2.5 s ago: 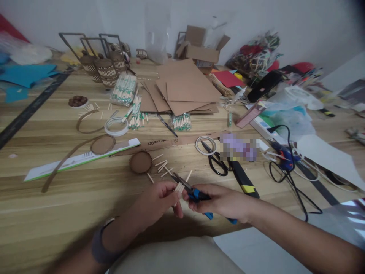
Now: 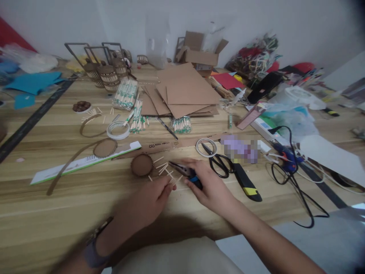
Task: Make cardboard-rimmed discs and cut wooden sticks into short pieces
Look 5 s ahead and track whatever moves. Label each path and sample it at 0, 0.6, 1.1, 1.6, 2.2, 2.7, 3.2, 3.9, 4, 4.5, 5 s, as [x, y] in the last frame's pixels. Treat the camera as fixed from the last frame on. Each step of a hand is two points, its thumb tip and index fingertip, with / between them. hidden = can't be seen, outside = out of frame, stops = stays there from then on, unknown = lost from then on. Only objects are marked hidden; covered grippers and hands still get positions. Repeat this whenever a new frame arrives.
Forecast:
blue-handled pliers: [189, 174] [184, 175] [191, 181] [184, 186] [183, 182] [183, 183] [193, 181] [194, 183] [193, 184] [196, 181] [195, 182]
partly cut wooden stick: [180, 179] [176, 180] [176, 186] [175, 193] [173, 185] [174, 187] hidden hidden hidden hidden hidden
left hand: [173, 184]/[171, 195] [168, 185]/[169, 187] [172, 193]/[170, 203] [181, 185]/[177, 199] [180, 179]/[179, 188] [180, 179]/[183, 192] [158, 173]/[161, 175] [158, 183]/[168, 177] [163, 187]/[173, 183] [162, 166]/[163, 167] [131, 120]/[128, 117]
right hand: [187, 178]/[183, 172] [185, 179]/[185, 178] [184, 186]/[188, 188] [181, 193]/[180, 191] [171, 196]/[172, 174] [171, 197]/[171, 177] [182, 188]/[185, 187] [186, 189]/[190, 191] [186, 189]/[189, 191] [189, 185]/[192, 189] [188, 187]/[191, 190]

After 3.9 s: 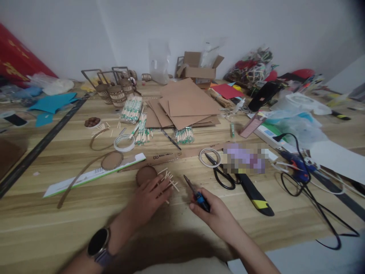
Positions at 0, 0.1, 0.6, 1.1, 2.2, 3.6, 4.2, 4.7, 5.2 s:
blue-handled pliers: [198, 196] [197, 196] [200, 193] [200, 194] [223, 174] [193, 204] [239, 173] [238, 118] [195, 187]
long wooden chopstick: hidden hidden hidden hidden [198, 193] [181, 196] [149, 182] [175, 201] [192, 194]
long wooden chopstick: hidden hidden hidden hidden [205, 194] [187, 196] [154, 183] [178, 200] [193, 200]
clear and green chopstick wrapper: hidden hidden hidden hidden [196, 205] [227, 250] [228, 147] [228, 121] [226, 122]
left hand: [162, 195]/[172, 189] [167, 200]/[177, 196] [166, 178]/[167, 178] [136, 133]/[133, 130] [181, 211]/[175, 221] [175, 171]/[176, 182] [140, 159]/[138, 169] [167, 168]/[167, 179] [183, 167]/[182, 179]
right hand: [190, 202]/[194, 204] [190, 202]/[193, 204] [193, 198]/[196, 202] [193, 199]/[195, 203] [215, 163]/[210, 168] [181, 205]/[191, 214] [231, 175]/[232, 180] [228, 125]/[233, 122] [193, 191]/[195, 195]

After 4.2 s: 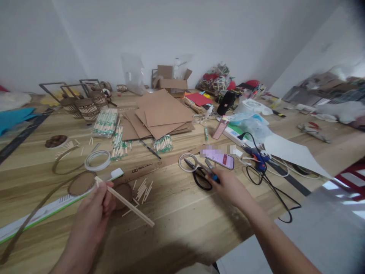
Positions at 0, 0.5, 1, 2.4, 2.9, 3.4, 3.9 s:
blue-handled pliers: [213, 174] [207, 124] [176, 195] [177, 198] [181, 193] [181, 195] [167, 207]
long wooden chopstick: [125, 201] [155, 215] [173, 203] [158, 176] [168, 173] [165, 172] [152, 162]
long wooden chopstick: [124, 203] [154, 216] [171, 211] [168, 208] stops
clear and green chopstick wrapper: [197, 158] [198, 128] [195, 130] stops
left hand: [112, 178]/[113, 188] [144, 182]/[147, 193] [162, 176]/[163, 189] [168, 192]/[169, 201] [172, 201]/[175, 207] [168, 201]/[169, 211] [165, 190]/[169, 198]
right hand: [207, 176]/[209, 181] [200, 131]/[204, 127] [174, 199]/[176, 203] [165, 211]/[165, 192] [169, 198]/[171, 201] [168, 202]/[172, 205] [165, 227]/[161, 219]

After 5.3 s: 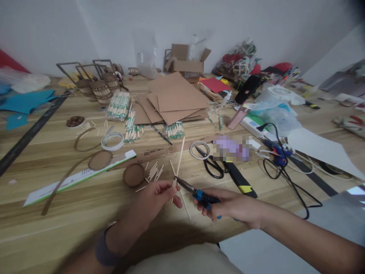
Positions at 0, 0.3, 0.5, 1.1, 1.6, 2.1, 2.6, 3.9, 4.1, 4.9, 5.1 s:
blue-handled pliers: [197, 194] [193, 191] [191, 190] [189, 190] [189, 191] [188, 191] [188, 192] [184, 178] [180, 176] [191, 174] [187, 176]
long wooden chopstick: [180, 164] [184, 166] [184, 165] [187, 167] [187, 167] [186, 169] [186, 168] [198, 156] [200, 161] [202, 159] [198, 161]
left hand: [180, 187]/[179, 202] [185, 190]/[185, 203] [184, 189]/[185, 204] [185, 191]/[187, 203] [184, 193]/[186, 211] [183, 193]/[185, 203] [184, 190]/[182, 211] [167, 184]/[169, 192] [163, 185]/[167, 189] [168, 180]/[165, 193] [171, 178]/[170, 186]

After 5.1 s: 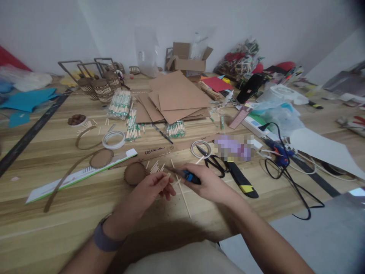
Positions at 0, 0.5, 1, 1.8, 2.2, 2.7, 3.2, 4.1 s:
blue-handled pliers: [188, 175] [178, 183] [177, 177] [196, 194] [190, 193] [188, 191] stops
long wooden chopstick: [200, 161] [189, 163] [168, 158] [180, 171] [184, 173] stops
left hand: [172, 177]/[171, 185] [179, 185]/[177, 197] [178, 173]/[179, 176] [181, 186]/[181, 195] [184, 191]/[184, 200] [184, 190]/[183, 199] [183, 190]/[184, 200] [183, 188]/[180, 201]
right hand: [182, 181]/[180, 179] [178, 188]/[168, 173] [173, 188]/[172, 164] [202, 210]/[193, 204] [197, 210]/[188, 203] [196, 208]/[187, 202] [190, 205]/[188, 202] [185, 203]/[187, 202]

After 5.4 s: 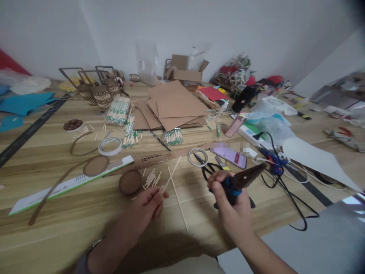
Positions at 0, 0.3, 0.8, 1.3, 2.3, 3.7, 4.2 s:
blue-handled pliers: [232, 185] [181, 191] [175, 183] [178, 191] [173, 189] [184, 204] [185, 205]
long wooden chopstick: [172, 174] [193, 180] [189, 176] [170, 204] hidden [178, 190] [178, 193]
left hand: [165, 189]/[167, 200] [165, 199]/[169, 206] [159, 194]/[161, 201] [173, 192]/[170, 202] [170, 188]/[169, 193] [180, 205]/[179, 215] [178, 205]/[181, 216]
right hand: [208, 181]/[209, 183] [180, 195]/[177, 192] [172, 187]/[174, 187] [178, 201]/[167, 187] [168, 200]/[170, 173] [190, 220]/[179, 214] [190, 224]/[180, 216]

